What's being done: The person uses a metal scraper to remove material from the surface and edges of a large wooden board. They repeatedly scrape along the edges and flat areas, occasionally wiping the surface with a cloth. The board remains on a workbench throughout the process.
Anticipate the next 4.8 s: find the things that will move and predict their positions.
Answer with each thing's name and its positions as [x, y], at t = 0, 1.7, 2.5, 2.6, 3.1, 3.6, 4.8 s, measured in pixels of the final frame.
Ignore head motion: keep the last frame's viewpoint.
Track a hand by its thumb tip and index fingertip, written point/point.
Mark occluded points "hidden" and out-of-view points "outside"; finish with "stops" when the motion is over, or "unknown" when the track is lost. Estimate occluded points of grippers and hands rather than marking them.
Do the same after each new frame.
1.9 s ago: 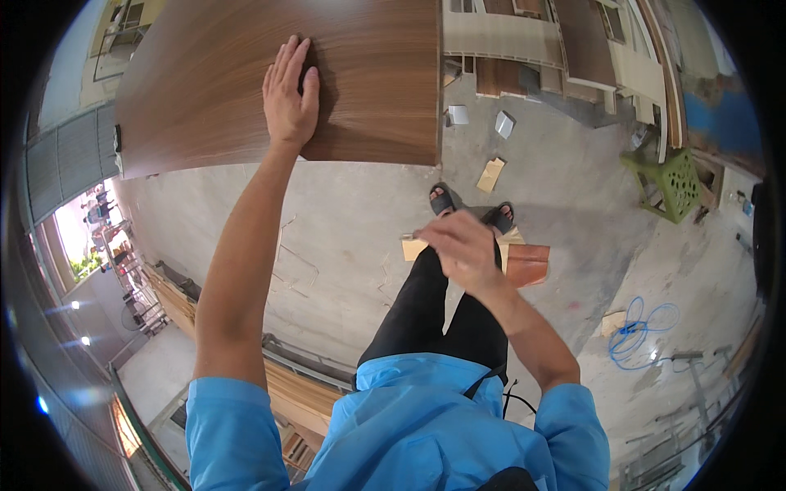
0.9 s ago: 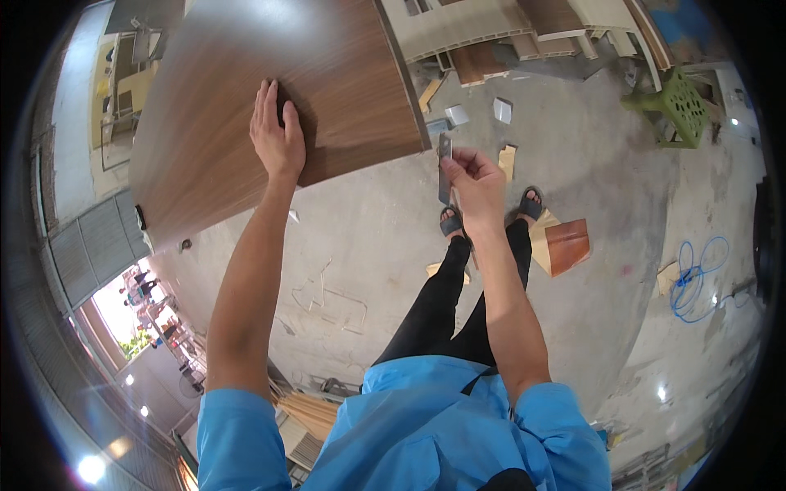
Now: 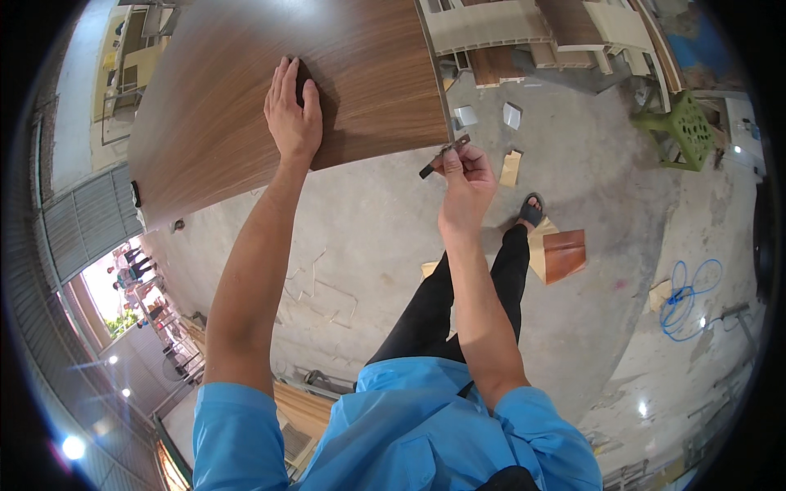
small flat metal scraper blade: [445, 156] [509, 166] [448, 155] [477, 154] [461, 155] [457, 151] [465, 150]
left hand: [309, 81]/[295, 59] [285, 117]/[287, 92] [262, 71]/[258, 47] stops
right hand: [450, 156]/[455, 151] [496, 165]/[508, 154] [465, 170]/[459, 150] [467, 171]/[463, 149] [472, 167]/[467, 150] stops

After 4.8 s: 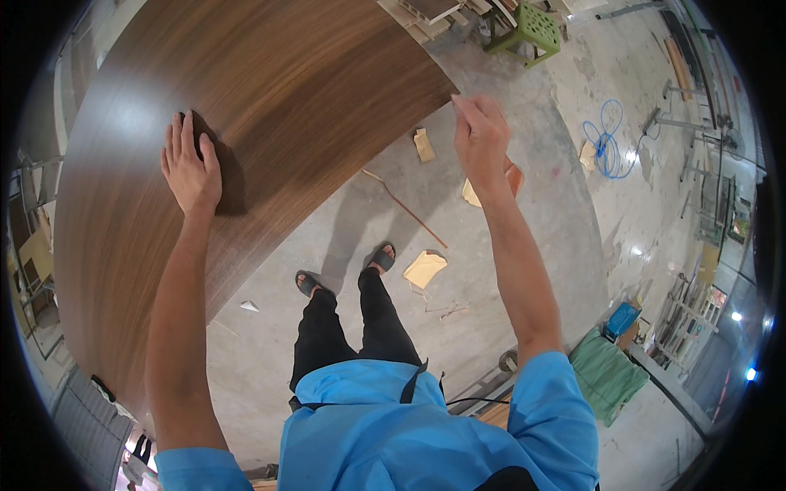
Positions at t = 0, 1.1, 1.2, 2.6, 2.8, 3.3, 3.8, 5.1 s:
small flat metal scraper blade: [454, 99] [449, 117] [448, 117] [421, 130] [407, 136] [345, 185] [349, 186] [276, 245]
right hand: [463, 106]/[456, 95] [458, 123]/[454, 110] [457, 124]/[454, 111] [431, 135]/[426, 119] [411, 151]/[406, 136] [367, 187]/[355, 174] [365, 198]/[352, 180] [283, 256]/[270, 241]

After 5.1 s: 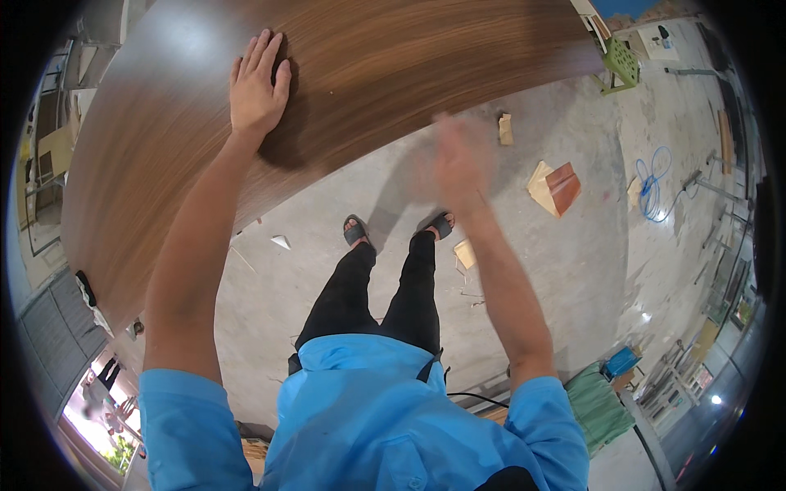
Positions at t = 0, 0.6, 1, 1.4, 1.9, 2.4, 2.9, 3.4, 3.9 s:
small flat metal scraper blade: [441, 120] [458, 106] [377, 237] [568, 142] [569, 83] [592, 71] [553, 79] [493, 93] [488, 99]
left hand: [284, 61]/[278, 34] [289, 59]/[281, 34] [409, 122]/[425, 79] [544, 75]/[557, 55] [482, 4]/outside unknown
right hand: [440, 136]/[438, 113] [439, 123]/[439, 109] [379, 246]/[376, 234] [563, 142]/[565, 136] [561, 96]/[568, 78] [577, 87]/[583, 73] [547, 90]/[555, 79] [487, 117]/[497, 98] [478, 119]/[487, 97]

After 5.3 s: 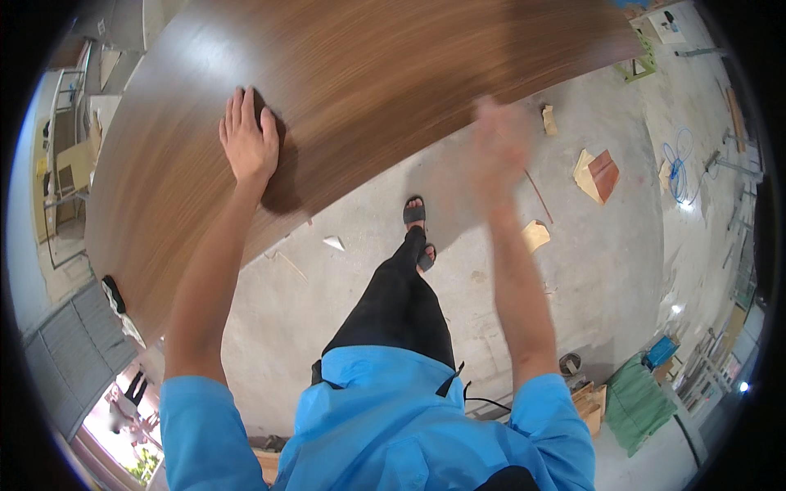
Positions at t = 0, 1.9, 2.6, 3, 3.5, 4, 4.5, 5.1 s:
small flat metal scraper blade: [483, 102] [294, 238] [271, 269] [557, 75] [533, 103] [437, 130] [340, 196] [464, 268]
left hand: [265, 109]/[247, 87] [174, 238]/[162, 221] [218, 239]/[196, 215] [299, 212]/[296, 169] [295, 217]/[277, 174] [291, 224]/[269, 177] [296, 220]/[273, 170] [544, 69]/[549, 43]
right hand: [477, 111]/[478, 101] [300, 247]/[296, 238] [297, 269]/[284, 262] [547, 87]/[547, 79] [512, 112]/[522, 99] [481, 120]/[477, 109] [358, 211]/[354, 190] [459, 268]/[463, 263]

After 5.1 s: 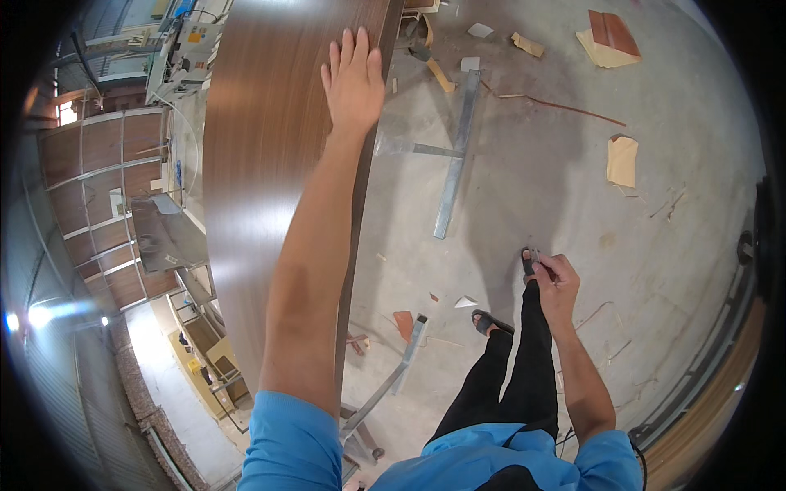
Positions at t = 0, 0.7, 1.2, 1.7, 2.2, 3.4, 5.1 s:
small flat metal scraper blade: [540, 263] [362, 193] [357, 255] [344, 306] [339, 336] [341, 388] [342, 411]
left hand: [377, 53]/[362, 31] [321, 348]/[306, 329] [311, 399]/[300, 393] [312, 395]/[300, 390] [311, 393]/[299, 389] [310, 390]/[297, 386] [315, 413]/[305, 404]
right hand: [535, 266]/[536, 258] [381, 211]/[360, 200] [372, 272]/[355, 264] [356, 319]/[341, 313] [350, 342]/[333, 339] [354, 393]/[342, 391] [351, 415]/[341, 413]

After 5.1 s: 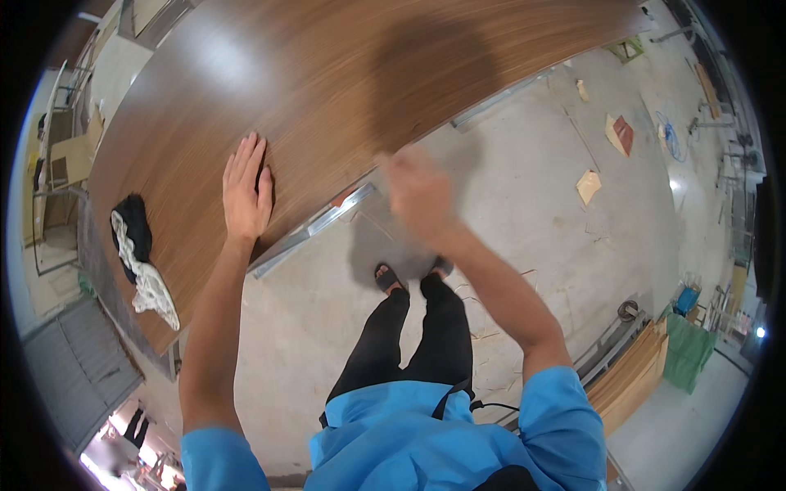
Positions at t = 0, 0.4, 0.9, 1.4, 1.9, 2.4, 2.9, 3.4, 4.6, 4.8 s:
small flat metal scraper blade: [382, 160] [477, 97] [414, 129] [388, 146] [370, 164] [423, 135] [420, 262] [400, 142] [431, 120] [407, 130]
left hand: [265, 165]/[264, 136] [261, 167]/[259, 136] [265, 164]/[262, 134] [224, 197]/[212, 167] [226, 193]/[215, 166] [222, 196]/[213, 169] [398, 141]/[405, 106] [252, 156]/[251, 125] [258, 156]/[255, 125] [259, 156]/[256, 126]
right hand: [391, 177]/[380, 162] [474, 110]/[472, 100] [418, 145]/[409, 132] [385, 158]/[385, 150] [365, 183]/[355, 165] [409, 153]/[409, 141] [419, 256]/[417, 249] [397, 155]/[394, 142] [409, 143]/[407, 129] [399, 155]/[395, 140]

